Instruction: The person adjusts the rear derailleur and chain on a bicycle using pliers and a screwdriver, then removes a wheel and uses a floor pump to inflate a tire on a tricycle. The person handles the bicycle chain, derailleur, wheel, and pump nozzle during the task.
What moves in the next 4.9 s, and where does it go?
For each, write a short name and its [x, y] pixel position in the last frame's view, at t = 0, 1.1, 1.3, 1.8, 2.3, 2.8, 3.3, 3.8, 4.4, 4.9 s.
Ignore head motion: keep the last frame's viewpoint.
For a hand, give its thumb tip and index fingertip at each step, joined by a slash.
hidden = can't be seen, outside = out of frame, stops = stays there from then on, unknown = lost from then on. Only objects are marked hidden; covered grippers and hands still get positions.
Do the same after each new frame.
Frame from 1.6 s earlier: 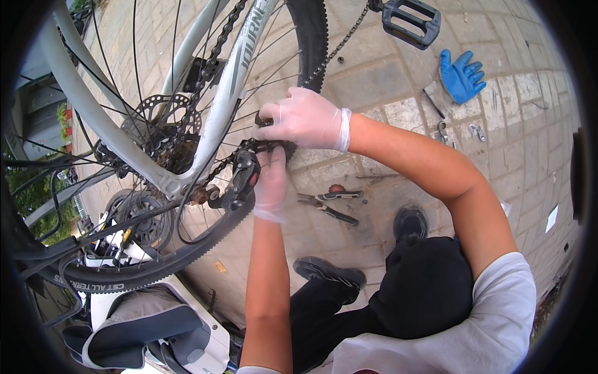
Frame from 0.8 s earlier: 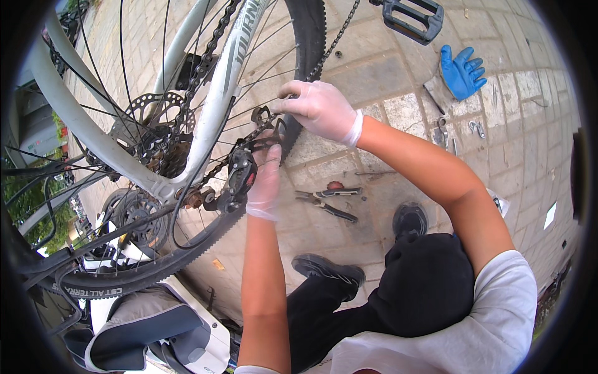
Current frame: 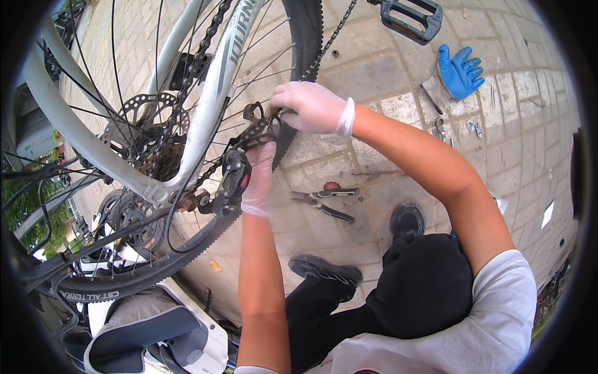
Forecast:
red derailleur pulley wheel: [331, 186] [331, 186] [331, 186] [319, 165] [301, 135] [277, 95] [246, 108] [254, 105] [260, 97] [253, 106]
black rear derailleur: [234, 175] [227, 157] [228, 157] [233, 152] [237, 155] [240, 154] [243, 165] [245, 168] stops
bicycle chain: [306, 75] [308, 54] stops
left hand: [272, 141]/[266, 129] [267, 127]/[265, 119] [270, 126]/[265, 121] [273, 128]/[268, 120] [271, 128]/[269, 122] [272, 128]/[270, 122] [275, 135]/[268, 122] [279, 137]/[268, 120] [271, 131]/[264, 121] [272, 131]/[264, 120]
right hand: [287, 116]/[276, 111] [356, 182]/[355, 177] [331, 182]/[331, 179] [331, 184]/[331, 182] [333, 188]/[329, 185] [284, 96]/[269, 80] [261, 104]/[238, 103] [264, 104]/[247, 88] [269, 95]/[256, 78] [265, 105]/[248, 95]

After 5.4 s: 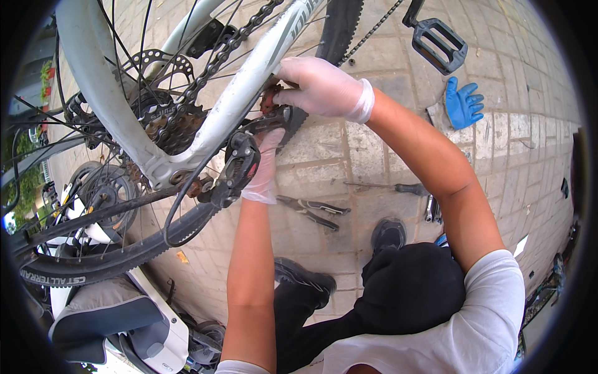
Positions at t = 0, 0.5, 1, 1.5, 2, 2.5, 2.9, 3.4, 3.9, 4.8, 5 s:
red derailleur pulley wheel: [269, 101] [269, 105] [270, 109] [271, 112] [272, 113] [287, 69] stops
black rear derailleur: [240, 164] [239, 164] [238, 165] [237, 166] [234, 165] [225, 161] [228, 160] [231, 164] [231, 164] [237, 165] [237, 167]
bicycle chain: [348, 56] [348, 56] [348, 56] [348, 56] [348, 56] [348, 56] [318, 91] [323, 78] stops
left hand: [284, 132]/[268, 112] [282, 131]/[269, 113] [277, 126]/[272, 114] [280, 128]/[272, 121] [278, 132]/[269, 124] [273, 130]/[267, 123] [276, 129]/[270, 120] [277, 132]/[271, 123] [278, 132]/[270, 123] [273, 145]/[272, 135] [271, 146]/[269, 137]
right hand: [278, 98]/[264, 87] [277, 107]/[264, 96] [281, 104]/[267, 95] [285, 104]/[277, 96] [288, 109]/[274, 98] [327, 123]/[319, 111] [308, 97]/[300, 80] [340, 80]/[337, 75] [347, 90]/[346, 83] [360, 75]/[354, 56] [348, 59]/[338, 43]

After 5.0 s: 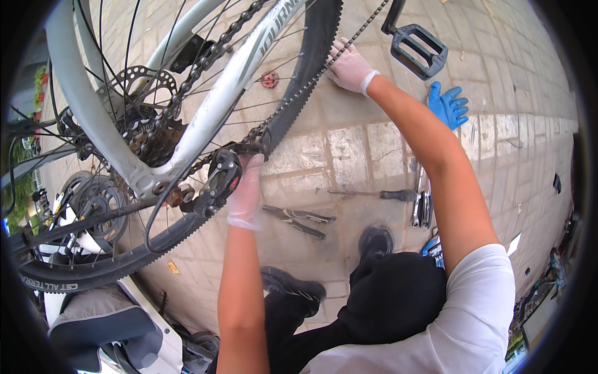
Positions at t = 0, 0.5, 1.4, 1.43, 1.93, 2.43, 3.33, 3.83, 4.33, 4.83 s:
red derailleur pulley wheel: [269, 80] [276, 74] [288, 65] [290, 64] [351, 71] [249, 107] [248, 122] [246, 131] [250, 128] [253, 128]
black rear derailleur: [221, 179] [217, 200] [217, 202] [217, 202] [224, 179] [227, 174] [223, 177] [224, 177] [223, 177] [218, 176]
left hand: [255, 157]/[252, 149] [259, 162]/[256, 152] [257, 164]/[258, 152] [257, 163]/[258, 152] [259, 150]/[257, 142] [263, 144]/[258, 136] [265, 145]/[255, 133] [265, 147]/[255, 133] [261, 144]/[256, 138] [259, 143]/[256, 142]
right hand: [331, 69]/[321, 53] [288, 73]/[269, 60] [287, 71]/[276, 62] [290, 70]/[280, 61] [352, 70]/[353, 65] [266, 101]/[252, 92] [262, 113]/[246, 109] [260, 122]/[243, 120] [267, 126]/[251, 117] [298, 124]/[294, 116]

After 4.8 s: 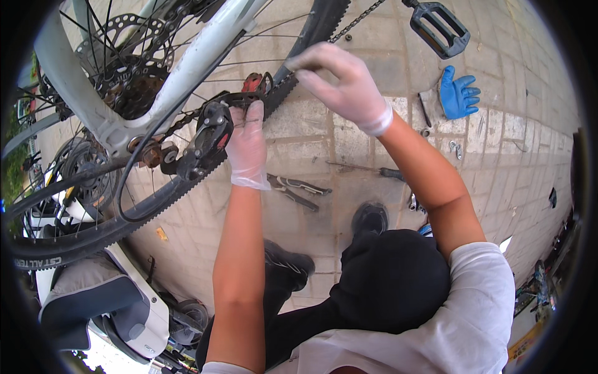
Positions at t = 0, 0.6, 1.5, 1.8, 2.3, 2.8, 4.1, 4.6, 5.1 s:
red derailleur pulley wheel: [252, 85] [255, 84] [254, 83] [253, 83] [252, 85] [253, 86] [252, 84] [258, 83] [267, 78]
black rear derailleur: [210, 137] [211, 133] [214, 136] [215, 135] [215, 135] [216, 135] [210, 127] [217, 114] [238, 95]
small metal bolt: hidden [310, 129] [265, 86] [264, 86] [265, 86] [264, 88] hidden hidden hidden
left hand: [257, 103]/[254, 103] [257, 100]/[253, 97] [257, 100]/[254, 99] [260, 101]/[256, 101] [258, 100]/[256, 100] [258, 102]/[256, 98] [253, 100]/[254, 101] [260, 103]/[255, 104] [268, 94]/[265, 85]
right hand: [302, 86]/[299, 77] [307, 137]/[306, 132] [272, 92]/[273, 86] [274, 90]/[273, 82] [271, 89]/[244, 70] [270, 91]/[248, 73] [265, 94]/[269, 90] [300, 154]/[308, 151] [311, 191]/[312, 180]

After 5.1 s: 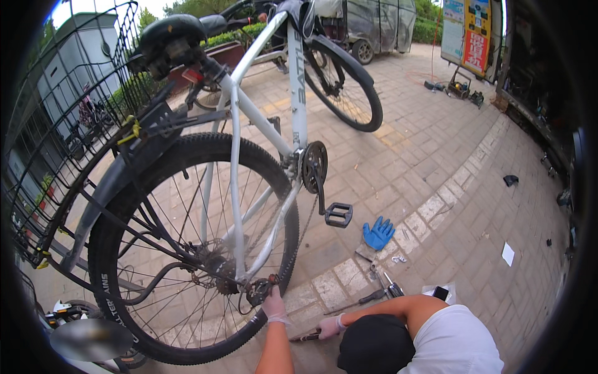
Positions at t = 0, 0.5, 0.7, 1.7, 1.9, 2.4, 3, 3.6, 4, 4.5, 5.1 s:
black-handled pliers: [308, 336] [343, 264] [336, 273] [301, 276] [300, 276] [300, 274] [304, 275] [302, 276] [305, 281] [295, 279] [297, 280]
black rear derailleur: [259, 291] [276, 281] [275, 284] [262, 285] [264, 285] [261, 286] [261, 286] [264, 288] [265, 289] [255, 289] [253, 290]
right hand: [324, 340]/[322, 335] [364, 283]/[364, 279] [351, 285]/[362, 287] [325, 277]/[326, 273] [324, 275]/[323, 269] [326, 276]/[326, 272] [334, 278]/[330, 272] [328, 278]/[328, 273] [316, 285]/[316, 289] [320, 283]/[318, 275] [318, 282]/[316, 276]

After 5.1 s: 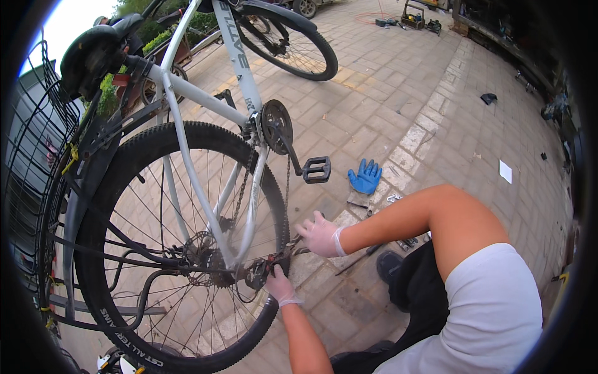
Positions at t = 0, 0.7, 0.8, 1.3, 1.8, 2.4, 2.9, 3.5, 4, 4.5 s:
right hand: [317, 245]/[314, 239] [321, 239]/[316, 234] [320, 240]/[316, 235] [324, 244]/[322, 243] [326, 238]/[321, 235] [322, 246]/[321, 245] [328, 239]/[323, 235] [326, 240]/[321, 236] [326, 245]/[324, 243] [329, 240]/[326, 237]

